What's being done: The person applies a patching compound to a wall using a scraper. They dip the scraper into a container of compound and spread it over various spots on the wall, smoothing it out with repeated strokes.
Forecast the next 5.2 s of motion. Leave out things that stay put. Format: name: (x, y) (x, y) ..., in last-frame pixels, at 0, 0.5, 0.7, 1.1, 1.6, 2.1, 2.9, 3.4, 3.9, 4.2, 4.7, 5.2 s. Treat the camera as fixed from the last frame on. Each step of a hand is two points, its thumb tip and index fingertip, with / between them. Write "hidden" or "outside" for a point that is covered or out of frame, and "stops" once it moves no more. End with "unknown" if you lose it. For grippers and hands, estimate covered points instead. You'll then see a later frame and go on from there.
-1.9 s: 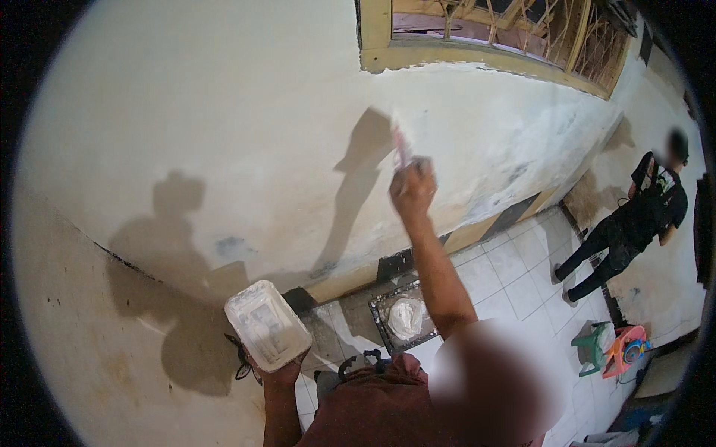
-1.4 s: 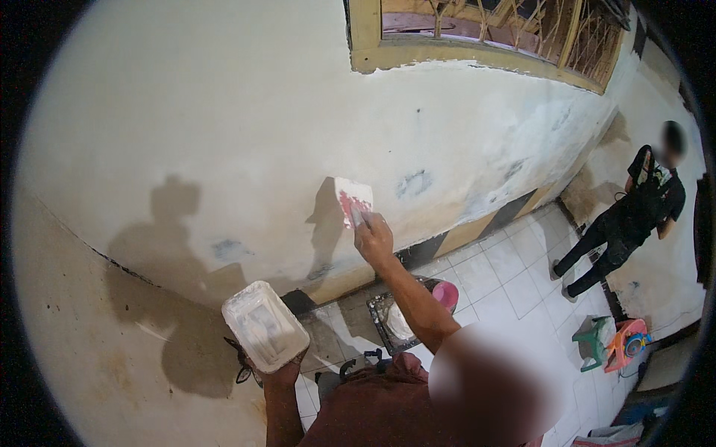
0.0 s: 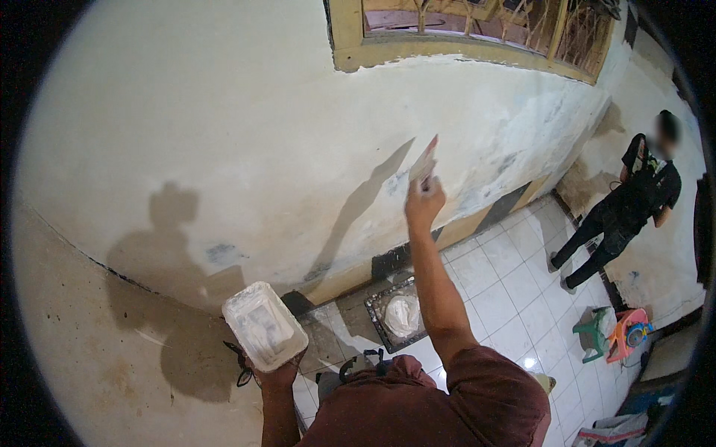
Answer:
red scraper: (425, 163) (425, 99) (419, 98) (411, 95) (329, 214) (423, 125) (432, 135) (404, 116) (433, 144) (421, 129) (385, 172) (371, 163)
left hand: (253, 344)/(265, 319) (238, 345)/(256, 321) (239, 342)/(258, 317) (247, 347)/(258, 323) (238, 344)/(255, 319) (233, 343)/(252, 317) (239, 342)/(256, 317) (236, 338)/(255, 316) (265, 341)/(264, 316) (239, 348)/(252, 321) (237, 338)/(257, 315) (229, 348)/(249, 322)
right hand: (415, 180)/(416, 184) (428, 121)/(428, 116) (422, 121)/(421, 120) (411, 124)/(411, 112) (329, 230)/(333, 231) (418, 143)/(421, 133) (422, 136)/(422, 131) (386, 149)/(391, 147) (422, 158)/(424, 154) (405, 131)/(412, 121) (378, 195)/(382, 189) (364, 187)/(367, 187)

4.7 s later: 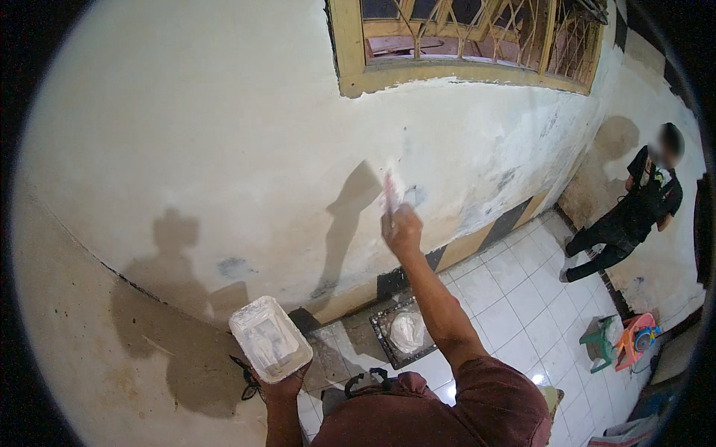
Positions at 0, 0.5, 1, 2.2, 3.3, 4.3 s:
white plastic compound container: (271, 340) (264, 345) (261, 344) (264, 344) (264, 380) (294, 361)
red scraper: (390, 189) (377, 182) (417, 170) (379, 186) (328, 215) (407, 179)
left hand: (248, 352)/(267, 330) (239, 362)/(259, 337) (244, 361)/(259, 336) (252, 361)/(265, 339) (241, 402)/(259, 377) (277, 381)/(290, 353)
right hand: (384, 212)/(389, 206) (371, 205)/(374, 205) (409, 180)/(411, 185) (369, 201)/(379, 184) (336, 244)/(336, 233) (412, 169)/(414, 174)

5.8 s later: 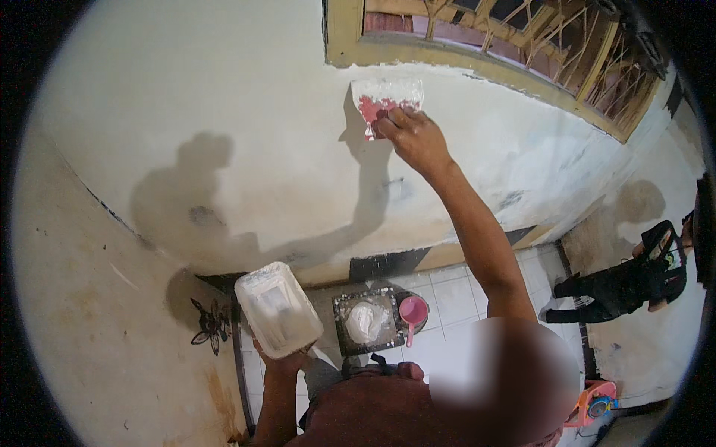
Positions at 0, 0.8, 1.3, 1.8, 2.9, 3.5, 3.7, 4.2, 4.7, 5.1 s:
white plastic compound container: (279, 311) (280, 309) (278, 309) (272, 308) (225, 294) (231, 288) (232, 290) (224, 297) (231, 294) (230, 292)
red scraper: (386, 105) (385, 164) (379, 109) (442, 158) (394, 127) (387, 177) (431, 161) (410, 140) (432, 159) (429, 143)
left hand: (282, 335)/(277, 304) (257, 324)/(278, 302) (258, 324)/(279, 302) (249, 326)/(269, 301) (203, 305)/(225, 288) (215, 306)/(233, 279) (243, 314)/(242, 283) (228, 318)/(231, 292) (206, 302)/(230, 283) (225, 311)/(233, 284)
right hand: (394, 132)/(384, 127) (388, 188)/(378, 180) (390, 130)/(382, 123) (435, 179)/(438, 177) (381, 144)/(384, 149) (384, 204)/(386, 196) (427, 164)/(428, 164) (397, 165)/(401, 165) (425, 181)/(428, 173) (420, 138)/(422, 138)

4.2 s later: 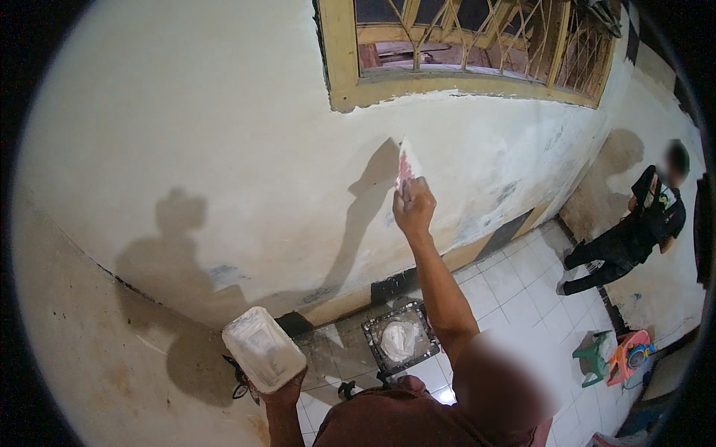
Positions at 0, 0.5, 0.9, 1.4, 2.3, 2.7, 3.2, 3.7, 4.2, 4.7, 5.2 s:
red scraper: (407, 165) (428, 178) (424, 164) (377, 205) (382, 172) (424, 157) (421, 160) (410, 195) (376, 218) (449, 116) (341, 236)
left hand: (275, 369)/(268, 343) (247, 358)/(266, 334) (272, 362)/(271, 335) (260, 362)/(266, 337) (247, 365)/(263, 340) (272, 364)/(276, 340) (276, 363)/(272, 341) (238, 374)/(256, 351) (243, 364)/(259, 342) (249, 366)/(262, 343) (240, 370)/(258, 348)
right hand: (400, 191)/(404, 191) (426, 199)/(427, 192) (414, 162)/(416, 160) (377, 224)/(375, 216) (397, 191)/(386, 187) (420, 179)/(420, 179) (407, 172)/(410, 168) (405, 211)/(405, 212) (377, 233)/(374, 230) (441, 138)/(447, 135) (351, 258)/(341, 251)

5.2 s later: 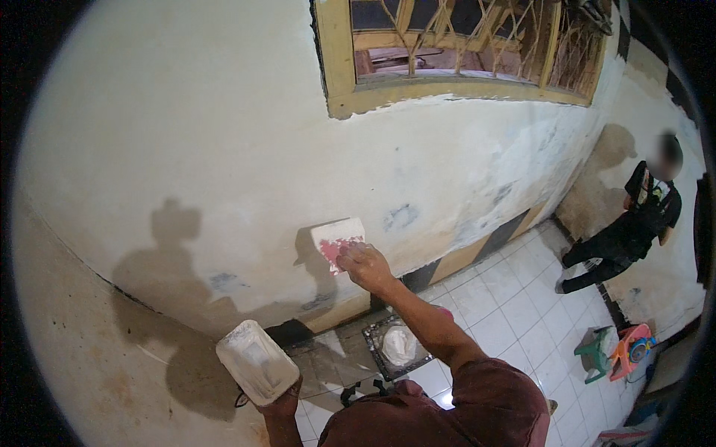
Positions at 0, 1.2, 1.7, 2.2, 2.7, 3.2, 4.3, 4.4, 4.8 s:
white plastic compound container: (257, 362) (283, 355) (324, 337) (329, 347) (349, 342) (359, 335) (332, 354) (331, 358) (322, 364)
red scraper: (339, 242) (395, 258) (411, 210) (412, 187) (480, 193) (421, 199) (388, 181) (396, 179) (391, 212)
left hand: (240, 379)/(258, 356) (279, 371)/(281, 347) (298, 353)/(320, 328) (325, 366)/(324, 340) (358, 363)/(344, 333) (333, 353)/(350, 326) (324, 377)/(328, 350) (314, 377)/(324, 350) (309, 379)/(320, 356)
right hand: (349, 263)/(340, 257) (404, 267)/(403, 258) (418, 218)/(418, 209) (414, 177)/(411, 172) (485, 199)/(480, 186) (428, 216)/(427, 203) (397, 208)/(389, 198) (398, 206)/(389, 193) (396, 235)/(392, 229)

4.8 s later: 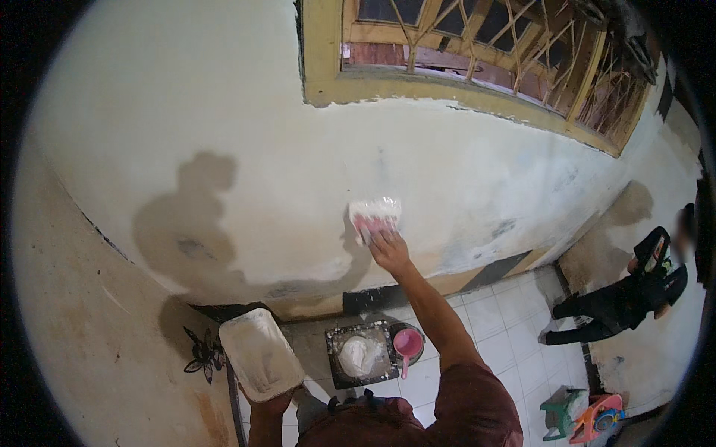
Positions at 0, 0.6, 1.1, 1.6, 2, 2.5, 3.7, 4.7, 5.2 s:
white plastic compound container: (261, 354) (269, 347) (269, 345) (263, 350) (258, 352) (268, 343) (219, 332) (220, 335) (221, 339)
red scraper: (375, 219) (412, 180) (412, 179) (404, 237) (326, 191) (469, 197) (330, 256) (399, 220) (294, 260)
left hand: (243, 365)/(262, 345) (258, 364)/(273, 341) (268, 365)/(273, 340) (249, 363)/(265, 344) (268, 369)/(271, 348) (248, 353)/(270, 339) (197, 336)/(220, 323) (232, 358)/(233, 333) (233, 356)/(232, 330)
right hand: (374, 244)/(372, 237) (412, 209)/(411, 205) (414, 210)/(406, 196) (411, 257)/(401, 246) (351, 220)/(330, 208) (480, 222)/(467, 206) (326, 272)/(328, 273) (393, 235)/(400, 232) (292, 283)/(299, 276)

